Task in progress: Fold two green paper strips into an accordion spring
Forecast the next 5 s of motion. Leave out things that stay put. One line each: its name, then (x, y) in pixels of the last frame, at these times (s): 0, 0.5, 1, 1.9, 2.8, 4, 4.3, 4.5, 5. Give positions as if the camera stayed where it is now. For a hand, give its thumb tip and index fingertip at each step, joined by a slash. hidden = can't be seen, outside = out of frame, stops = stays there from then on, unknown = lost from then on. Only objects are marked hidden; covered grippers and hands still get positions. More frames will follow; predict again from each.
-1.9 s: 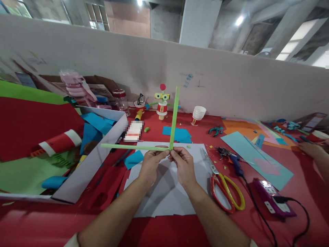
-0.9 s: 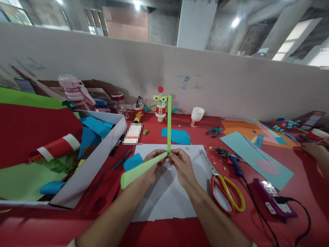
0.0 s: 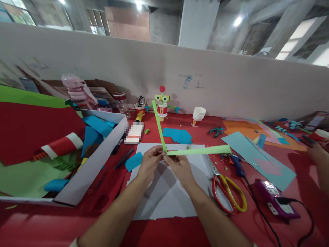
right hand: (166, 157)/(164, 156) (170, 153)/(170, 157) (169, 153)/(168, 156) (166, 158)/(166, 155) (169, 153)/(167, 153) (170, 152)/(170, 153) (172, 151)/(174, 152) (172, 152)/(173, 153) (170, 154)/(170, 154)

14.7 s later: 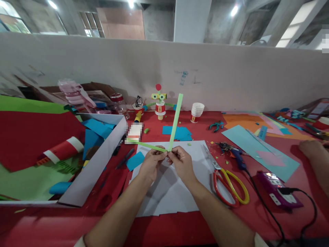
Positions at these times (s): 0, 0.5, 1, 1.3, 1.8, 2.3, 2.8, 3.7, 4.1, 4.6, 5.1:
joined green paper strips: (170, 150) (172, 148) (170, 147) (168, 154) (165, 159) (166, 158) (164, 153) (161, 154) (167, 154) (167, 155) (166, 159)
left hand: (168, 153)/(163, 149) (171, 151)/(171, 154) (172, 150)/(171, 153) (170, 157)/(169, 160) (165, 162)/(163, 163) (165, 161)/(163, 165) (163, 156)/(163, 160) (160, 154)/(159, 156) (165, 156)/(165, 158) (164, 159)/(164, 158) (165, 159)/(164, 160)
right hand: (168, 152)/(169, 155) (170, 150)/(171, 153) (171, 149)/(169, 149) (168, 154)/(170, 158) (165, 161)/(167, 163) (164, 163)/(165, 164) (163, 156)/(165, 157) (169, 153)/(165, 155) (165, 157)/(164, 156) (166, 157)/(166, 156) (164, 158)/(163, 158)

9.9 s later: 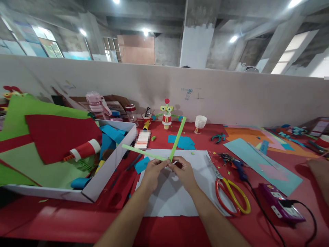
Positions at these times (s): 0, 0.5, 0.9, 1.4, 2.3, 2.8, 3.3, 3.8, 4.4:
joined green paper strips: (170, 161) (170, 160) (169, 162) (169, 160) (169, 160) (169, 159) (171, 158) (174, 158) (175, 155)
left hand: (170, 161)/(169, 163) (169, 162)/(167, 158) (169, 162)/(169, 158) (169, 161)/(168, 156) (169, 160)/(168, 155) (170, 160)/(170, 163) (172, 159)/(171, 165) (177, 157)/(175, 163) (176, 156)/(175, 159)
right hand: (168, 164)/(169, 163) (169, 165)/(167, 164) (169, 165)/(167, 165) (168, 165)/(167, 160) (170, 164)/(167, 160) (171, 163)/(171, 162) (172, 161)/(172, 162) (175, 158)/(175, 161) (174, 155)/(175, 158)

